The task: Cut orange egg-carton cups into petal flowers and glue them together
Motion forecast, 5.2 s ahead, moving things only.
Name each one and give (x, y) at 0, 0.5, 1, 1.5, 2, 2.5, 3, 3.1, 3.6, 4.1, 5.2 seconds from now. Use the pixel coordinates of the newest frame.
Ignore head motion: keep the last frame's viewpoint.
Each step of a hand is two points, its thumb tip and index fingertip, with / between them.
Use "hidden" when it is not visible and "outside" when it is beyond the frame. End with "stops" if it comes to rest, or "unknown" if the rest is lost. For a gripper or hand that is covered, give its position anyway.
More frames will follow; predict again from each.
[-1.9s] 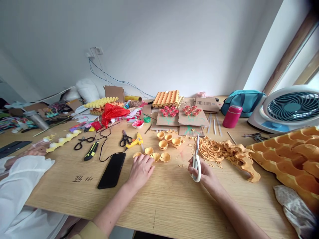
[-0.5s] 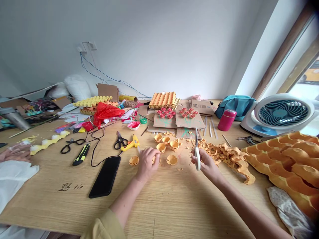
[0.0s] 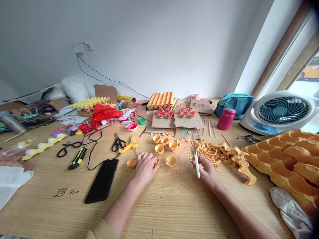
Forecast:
white-handled scissors: (196, 158) (196, 159) (194, 157) (194, 158) (189, 167) (189, 171) (192, 167) (190, 169) (185, 171) (184, 173) (185, 177)
orange egg-carton cup with petal cuts: (156, 161) (177, 156) (181, 168) (181, 170) (172, 162) (175, 165) (177, 166) (173, 162) (173, 162) (176, 165) (177, 166)
left hand: (159, 165)/(156, 166) (173, 157)/(171, 157) (174, 162)/(178, 166) (181, 168)/(178, 171) (172, 158)/(169, 161) (173, 164)/(175, 156) (177, 165)/(175, 164) (174, 162)/(171, 162) (173, 159)/(171, 159) (176, 163)/(174, 161) (177, 164)/(176, 164)
right hand: (191, 162)/(194, 165) (189, 165)/(190, 164) (187, 168)/(187, 160) (187, 167)/(187, 161) (185, 171)/(189, 174) (188, 173)/(188, 183) (188, 167)/(190, 176) (185, 171)/(189, 177) (186, 174)/(188, 174) (185, 175)/(187, 174) (183, 178)/(187, 179)

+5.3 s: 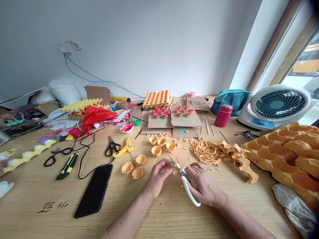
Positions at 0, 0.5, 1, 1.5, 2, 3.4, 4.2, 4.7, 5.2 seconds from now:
white-handled scissors: (185, 180) (184, 178) (185, 176) (185, 178) (185, 177) (193, 161) (193, 163) (184, 174) (183, 177)
orange egg-carton cup with petal cuts: (175, 169) (173, 169) (172, 168) (171, 170) (171, 169) (178, 170) (176, 166) (169, 161) (168, 161)
left hand: (175, 167)/(174, 167) (173, 166)/(174, 166) (171, 166)/(172, 164) (173, 167)/(173, 167) (173, 167)/(172, 168) (178, 176)/(178, 160) (180, 174)/(179, 171) (171, 166)/(168, 168) (172, 167)/(169, 168)
right hand: (183, 182)/(187, 183) (184, 181)/(189, 184) (185, 178)/(189, 181) (185, 181)/(190, 182) (185, 180)/(191, 184) (185, 172)/(185, 165) (182, 174)/(185, 168) (180, 179)/(187, 181) (179, 181)/(184, 182)

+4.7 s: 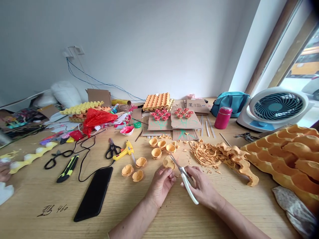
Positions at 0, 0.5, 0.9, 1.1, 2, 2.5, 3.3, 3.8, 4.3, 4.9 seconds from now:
white-handled scissors: (184, 177) (183, 180) (183, 180) (183, 181) (184, 181) (184, 182) (195, 163) (190, 165) (190, 180) (188, 172)
orange egg-carton cup with petal cuts: (169, 164) (169, 164) (168, 165) (168, 165) (169, 165) (166, 164) (177, 172) (178, 178) (173, 172) (169, 166)
left hand: (171, 169)/(168, 170) (172, 170)/(170, 171) (174, 170)/(172, 174) (175, 171)/(173, 174) (173, 170)/(172, 171) (170, 168)/(169, 170) (186, 182)/(185, 173) (179, 174)/(176, 178) (170, 169)/(169, 172) (170, 167)/(167, 167)
right hand: (180, 182)/(187, 183) (179, 184)/(184, 185) (179, 185)/(183, 188) (180, 186)/(182, 188) (181, 185)/(185, 190) (180, 186)/(187, 191) (185, 176)/(187, 167) (183, 177)/(188, 174) (189, 177)/(186, 193) (184, 177)/(190, 183)

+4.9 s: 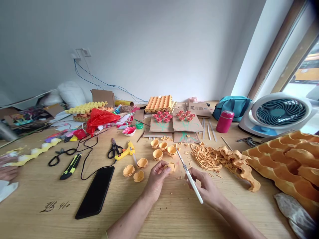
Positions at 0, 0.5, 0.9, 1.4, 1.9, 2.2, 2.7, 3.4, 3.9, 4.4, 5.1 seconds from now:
white-handled scissors: (189, 175) (184, 178) (183, 178) (183, 180) (183, 182) (183, 183) (183, 184) (183, 180) (192, 171) (191, 172) (192, 170)
orange egg-carton cup with petal cuts: (170, 167) (170, 170) (171, 170) (173, 171) (174, 172) (175, 173) (174, 172) (173, 171) (178, 182) (180, 185) (178, 178)
left hand: (171, 168)/(168, 169) (170, 166)/(168, 167) (170, 167)/(169, 169) (173, 169)/(173, 170) (175, 171)/(175, 172) (175, 171)/(176, 172) (175, 171)/(175, 171) (175, 171)/(173, 172) (184, 189)/(181, 180) (182, 181)/(181, 177) (187, 188)/(183, 173)
right hand: (185, 179)/(190, 186) (185, 182)/(187, 182) (185, 184)/(186, 180) (185, 185)/(184, 179) (184, 188)/(184, 182) (184, 189)/(186, 186) (184, 189)/(187, 188) (183, 183)/(189, 188) (184, 184)/(186, 179) (184, 184)/(186, 181) (184, 179)/(187, 175)

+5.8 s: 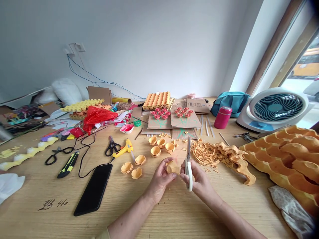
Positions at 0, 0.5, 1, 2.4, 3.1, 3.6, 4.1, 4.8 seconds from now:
white-handled scissors: (189, 166) (183, 177) (183, 179) (183, 180) (190, 163) (187, 167) (187, 178) (187, 170)
orange egg-carton cup with petal cuts: (173, 168) (167, 164) (167, 165) (164, 162) (172, 167) (176, 175) (172, 170) (171, 166)
left hand: (178, 174)/(173, 160) (171, 168)/(167, 157) (173, 169)/(167, 158) (170, 167)/(165, 156) (177, 173)/(171, 160) (180, 175)/(177, 169) (171, 169)/(175, 160) (172, 167)/(168, 167)
right hand: (180, 174)/(183, 172) (180, 183)/(181, 184) (178, 183)/(180, 186) (178, 183)/(184, 188) (182, 174)/(183, 170) (180, 180)/(182, 174) (187, 173)/(183, 190) (182, 173)/(187, 181)

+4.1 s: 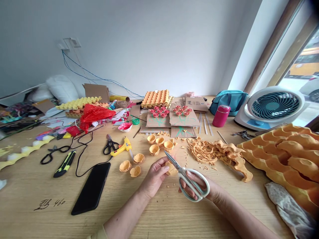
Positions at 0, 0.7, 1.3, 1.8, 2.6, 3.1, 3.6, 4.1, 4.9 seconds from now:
white-handled scissors: (186, 176) (186, 168) (181, 173) (180, 174) (180, 176) (180, 177) (180, 177) (180, 177) (185, 167)
orange egg-carton cup with petal cuts: (171, 169) (169, 165) (169, 165) (171, 167) (172, 168) (167, 164) (166, 164) (165, 164) (170, 170)
left hand: (170, 167)/(173, 158) (171, 165)/(167, 166) (168, 162)/(167, 161) (171, 165)/(172, 163) (172, 165)/(173, 165) (172, 166)/(170, 167) (173, 167)/(170, 169) (170, 167)/(169, 168) (172, 168)/(170, 166)
right hand: (186, 171)/(182, 187) (181, 171)/(185, 179) (182, 175)/(183, 174) (181, 178)/(181, 172) (181, 180)/(183, 178) (181, 181)/(185, 180) (182, 182)/(184, 179) (180, 182)/(183, 180) (182, 171)/(186, 176)

